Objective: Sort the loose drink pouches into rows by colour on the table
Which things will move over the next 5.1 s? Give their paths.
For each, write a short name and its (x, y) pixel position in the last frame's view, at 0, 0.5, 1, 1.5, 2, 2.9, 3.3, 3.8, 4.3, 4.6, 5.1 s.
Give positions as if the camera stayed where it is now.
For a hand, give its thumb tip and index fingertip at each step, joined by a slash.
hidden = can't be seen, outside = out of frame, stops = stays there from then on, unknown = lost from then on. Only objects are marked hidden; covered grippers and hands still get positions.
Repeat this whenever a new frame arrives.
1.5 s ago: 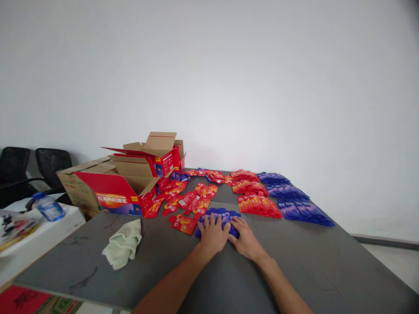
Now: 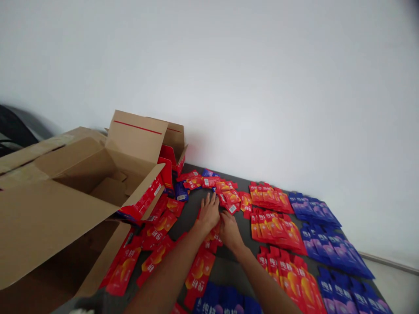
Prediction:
blue drink pouch: (181, 192) (181, 192) (181, 192) (182, 190) (186, 194) (196, 218) (197, 221) (197, 227) stops
blue drink pouch: hidden hidden hidden hidden hidden (200, 212) (205, 222) (209, 223) stops
blue drink pouch: hidden hidden (216, 208) (209, 210) (213, 204) (222, 212) (211, 232) (215, 253) stops
left hand: (215, 209)/(218, 197) (218, 207)/(218, 194) (215, 218)/(216, 210) (193, 203)/(191, 195) (191, 205)/(193, 197) (194, 222)/(190, 213) (195, 230)/(195, 223) (190, 199)/(191, 194) (187, 193)/(184, 187) (187, 194)/(180, 189) (187, 191)/(185, 192)
right hand: (224, 223)/(218, 214) (223, 217)/(218, 210) (219, 216)/(216, 208) (206, 208)/(219, 200) (209, 206)/(220, 198) (224, 217)/(224, 209) (213, 238)/(218, 222) (215, 205)/(213, 202) (222, 181)/(219, 177) stops

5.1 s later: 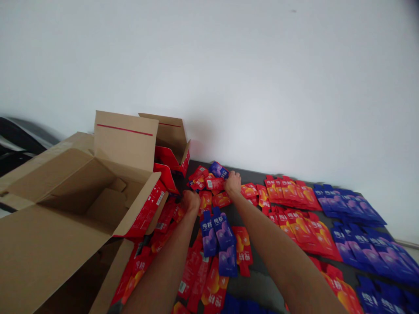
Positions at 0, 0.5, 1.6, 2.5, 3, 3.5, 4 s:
stack of blue pouches: (244, 305) (244, 305) (244, 305) (244, 305) (244, 305) outside outside
blue drink pouch: (219, 170) (222, 176) (240, 268) outside outside hidden hidden
blue drink pouch: hidden (189, 187) (219, 270) outside outside hidden hidden
left hand: (195, 192)/(193, 194) (188, 193)/(186, 191) (206, 284)/(200, 263) outside outside outside outside
right hand: (230, 179)/(229, 175) (231, 181)/(229, 181) (256, 261)/(254, 259) outside outside outside outside

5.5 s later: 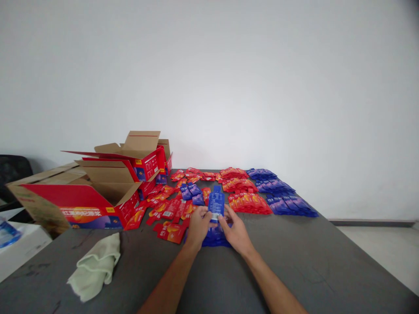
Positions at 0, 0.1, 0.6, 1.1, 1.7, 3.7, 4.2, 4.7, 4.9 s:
stack of blue pouches: (215, 235) (215, 235) (215, 235) (212, 227) (215, 226) (210, 234) (211, 228) stops
blue drink pouch: (198, 200) (198, 200) (198, 200) (198, 200) (198, 200) (209, 216) (209, 222) (210, 225) (210, 226)
blue drink pouch: (217, 204) (218, 205) (212, 207) (219, 222) (218, 228) hidden hidden hidden hidden
left hand: (213, 211)/(212, 210) (216, 214)/(214, 208) (213, 207)/(214, 210) (222, 219)/(225, 217) (216, 245)/(221, 224) (208, 220)/(204, 216) (205, 228)/(206, 227) (205, 226)/(210, 218) (205, 225)/(209, 217)
right hand: (221, 216)/(221, 205) (222, 216)/(222, 204) (221, 229)/(222, 205) (224, 236)/(218, 219) (224, 241)/(219, 224) (219, 227)/(217, 215) (216, 241)/(213, 225) (215, 238)/(213, 225) (214, 234)/(212, 222)

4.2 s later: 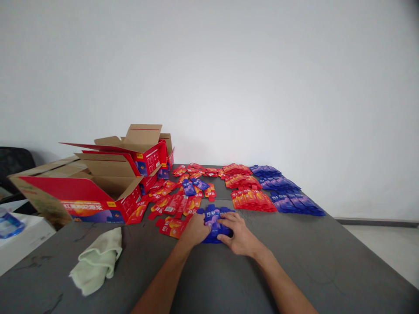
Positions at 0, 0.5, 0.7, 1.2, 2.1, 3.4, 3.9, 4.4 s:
blue drink pouch: (201, 184) (201, 184) (201, 184) (201, 184) (195, 178) (224, 210) (226, 222) (221, 221)
left hand: (208, 225)/(209, 223) (208, 222)/(213, 215) (209, 221)/(212, 214) (194, 199)/(194, 199) (192, 189)/(190, 189) (216, 216)/(218, 208) (219, 223)/(221, 225) (216, 219)/(219, 221)
right hand: (219, 238)/(217, 222) (219, 236)/(217, 222) (217, 231)/(216, 219) (208, 199)/(207, 200) (200, 187)/(203, 183) (228, 227)/(227, 208) (230, 237)/(228, 222) (222, 232)/(219, 219)

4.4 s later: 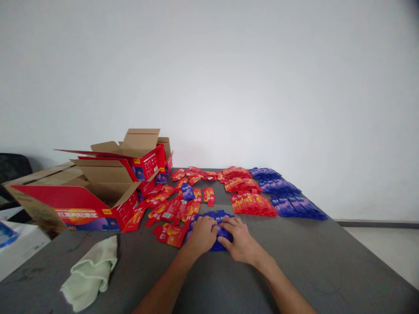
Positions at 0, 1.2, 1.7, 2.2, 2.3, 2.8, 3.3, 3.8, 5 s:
stack of blue pouches: (215, 229) (211, 237) (211, 237) (211, 237) (211, 237) (211, 237) (211, 232) (213, 234) (214, 234)
blue drink pouch: (187, 191) (192, 192) (212, 192) (212, 215) (212, 219) (202, 203) (208, 222) (209, 225) hidden
left hand: (215, 226)/(218, 228) (194, 196)/(196, 195) (206, 210)/(203, 204) unknown
right hand: (220, 239)/(218, 226) (221, 213)/(217, 216) (220, 212)/(220, 204) (214, 236)/(215, 237) (213, 240)/(215, 242) (221, 219)/(221, 211) (219, 236)/(218, 222) (218, 239)/(219, 223) (222, 255)/(221, 226)

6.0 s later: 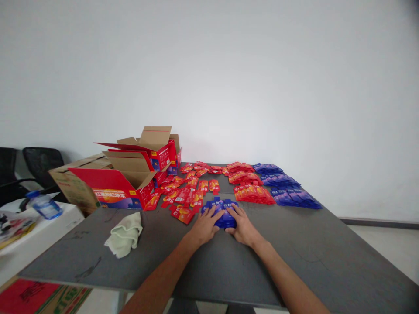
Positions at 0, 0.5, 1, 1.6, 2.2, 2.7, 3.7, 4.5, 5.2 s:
stack of blue pouches: (221, 213) (230, 214) (245, 217) (273, 221) (301, 222) (316, 224) (318, 225) (326, 225) (326, 225)
left hand: (217, 229)/(224, 211) (226, 231)/(233, 212) (243, 233)/(249, 215) (277, 238)/(282, 219) (315, 239)/(314, 219) (333, 237)/(321, 215) (337, 236)/(323, 216) (282, 223)/(273, 206) (214, 211)/(209, 200)
right hand: (228, 230)/(228, 208) (238, 232)/(237, 210) (253, 235)/(252, 212) (289, 239)/(284, 215) (325, 240)/(316, 216) (345, 240)/(333, 217) (349, 242)/(336, 214) (289, 224)/(283, 203) (222, 218)/(220, 201)

